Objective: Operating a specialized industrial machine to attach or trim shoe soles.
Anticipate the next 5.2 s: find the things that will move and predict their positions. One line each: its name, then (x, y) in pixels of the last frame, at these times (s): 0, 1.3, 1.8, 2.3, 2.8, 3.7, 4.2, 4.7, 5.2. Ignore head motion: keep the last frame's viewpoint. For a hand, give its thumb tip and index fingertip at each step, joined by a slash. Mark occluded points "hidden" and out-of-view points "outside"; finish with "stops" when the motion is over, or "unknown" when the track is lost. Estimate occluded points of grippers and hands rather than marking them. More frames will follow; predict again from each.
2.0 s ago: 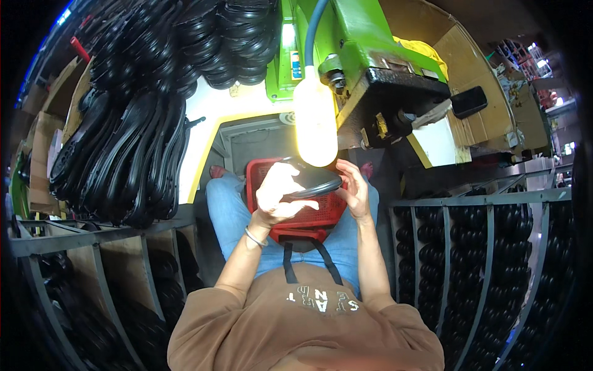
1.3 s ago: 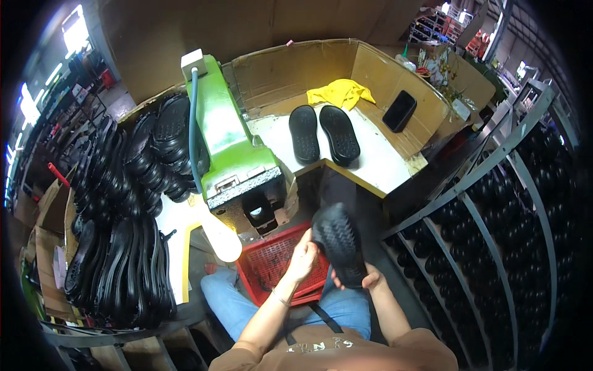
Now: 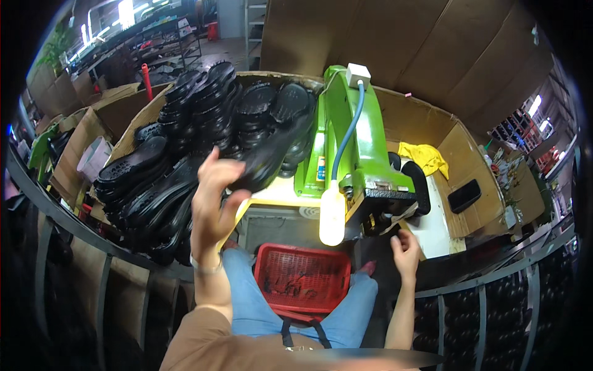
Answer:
black rubber shoe sole: (271, 154) (337, 272) (369, 255) (360, 256) (315, 255) (346, 256) (344, 263) (351, 253) (348, 260)
left hand: (257, 190)/(243, 174) (337, 268)/(331, 253) (337, 265)/(333, 245) (334, 260)/(327, 247) (289, 262)/(285, 246) (338, 263)/(335, 248) (333, 263)/(327, 249) (350, 259)/(342, 247) (342, 260)/(338, 250)
right hand: (390, 242)/(401, 229) (345, 294)/(345, 279) (403, 250)/(411, 237) (400, 245)/(403, 234) (367, 252)/(377, 239) (335, 273)/(349, 252) (357, 277)/(358, 268) (319, 275)/(310, 265) (340, 281)/(337, 268)

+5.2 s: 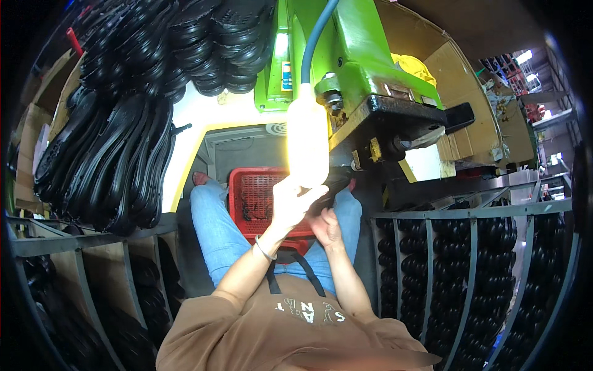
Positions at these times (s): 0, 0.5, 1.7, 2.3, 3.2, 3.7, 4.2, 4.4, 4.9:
black rubber shoe sole: (332, 185) (328, 188) (338, 193) (340, 180) (350, 179) (302, 189) (291, 196) (314, 193) (339, 182)
left hand: (326, 190)/(319, 178) (321, 188)/(310, 179) (311, 190)/(306, 181) (297, 190)/(287, 180) (310, 187)/(300, 175) (258, 198)/(248, 190) (262, 223)/(252, 212) (282, 211)/(270, 204) (302, 184)/(291, 175)
right hand: (324, 210)/(318, 193) (305, 215)/(299, 199) (347, 213)/(351, 202) (377, 186)/(390, 172) (384, 184)/(400, 165) (343, 192)/(360, 166) (311, 197)/(338, 169) (353, 191)/(369, 168) (381, 177)/(386, 165)

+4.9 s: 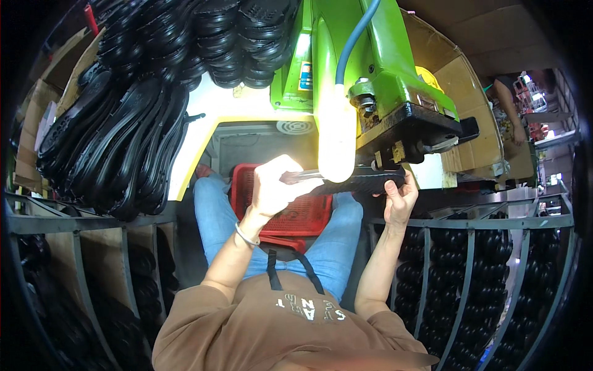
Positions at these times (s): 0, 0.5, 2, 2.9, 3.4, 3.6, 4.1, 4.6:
black rubber shoe sole: (347, 182) (305, 186) (307, 193) (345, 203) (358, 178) (347, 176) (301, 181) (310, 205)
left hand: (312, 181)/(302, 172) (274, 192)/(259, 189) (278, 211)/(272, 202) (312, 211)/(303, 196) (325, 182)/(312, 166) (303, 181)/(290, 160) (257, 193)/(243, 182) (269, 190)/(265, 174)
right hand: (387, 180)/(393, 169) (349, 189)/(362, 169) (317, 195)/(347, 168) (380, 216)/(388, 203) (386, 187)/(390, 174) (375, 185)/(381, 170) (322, 187)/(342, 167) (329, 239)/(328, 234)

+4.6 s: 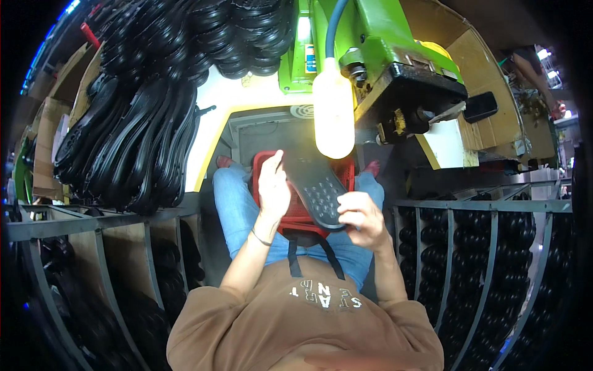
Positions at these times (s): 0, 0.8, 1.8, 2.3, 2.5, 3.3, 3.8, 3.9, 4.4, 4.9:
black rubber shoe sole: (315, 187) (403, 162) (434, 85) (434, 85) hidden hidden hidden hidden hidden hidden
black rubber shoe sole: outside outside (251, 2) (199, 157) (296, 201) (334, 165) (340, 163) (337, 167) (356, 169) (352, 160)
left hand: (281, 176)/(277, 161) (332, 167)/(330, 146) (249, 16)/(246, 17) (165, 180)/(172, 187) (282, 187)/(282, 190) (340, 176)/(324, 159) (339, 178)/(326, 161) (335, 179)/(323, 162) (333, 182)/(325, 153) (316, 176)/(307, 146)
right hand: (343, 223)/(340, 217) (383, 226)/(387, 221) (383, 126)/(388, 115) (331, 191)/(342, 163) (307, 223)/(323, 174) (330, 184)/(323, 172) (310, 203)/(311, 184) (314, 207)/(312, 189) (387, 178)/(394, 168) (396, 161)/(408, 145)

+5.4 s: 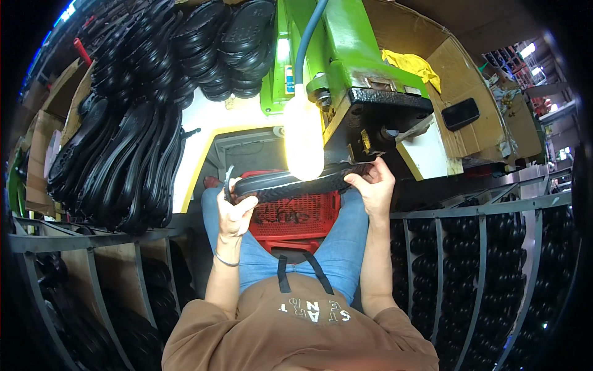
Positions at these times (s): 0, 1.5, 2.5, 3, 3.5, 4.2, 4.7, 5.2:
black rubber shoe sole: (298, 184) (303, 185) (298, 184) (318, 182) (318, 188) (355, 177) (353, 174) (338, 175)
left hand: (255, 201)/(247, 182) (290, 204)/(281, 189) (290, 199)/(274, 179) (319, 192)/(308, 178) (320, 190)/(309, 183) (321, 189)/(311, 174) (331, 183)/(319, 175) (293, 185)/(281, 173)
right hand: (345, 177)/(360, 153) (310, 185)/(331, 166) (320, 184)/(340, 163) (310, 211)/(309, 195) (311, 216)/(309, 200) (387, 181)/(401, 162) (381, 177)/(394, 161) (375, 174)/(396, 150)

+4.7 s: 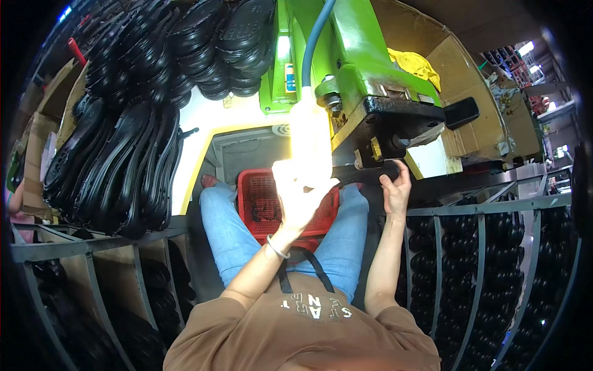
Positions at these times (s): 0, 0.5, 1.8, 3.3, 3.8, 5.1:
black rubber shoe sole: (354, 173) (339, 175) (301, 190) (325, 202) (321, 188) (447, 115)
left hand: (332, 183)/(320, 175) (294, 186)/(282, 175) (262, 208)/(252, 199) (285, 212)/(282, 194) (330, 196)/(314, 183) (286, 167)/(280, 162)
right hand: (381, 176)/(394, 160) (377, 174)/(397, 150) (328, 196)/(350, 167) (368, 208)/(373, 192) (314, 205)/(302, 193) (451, 160)/(460, 152)

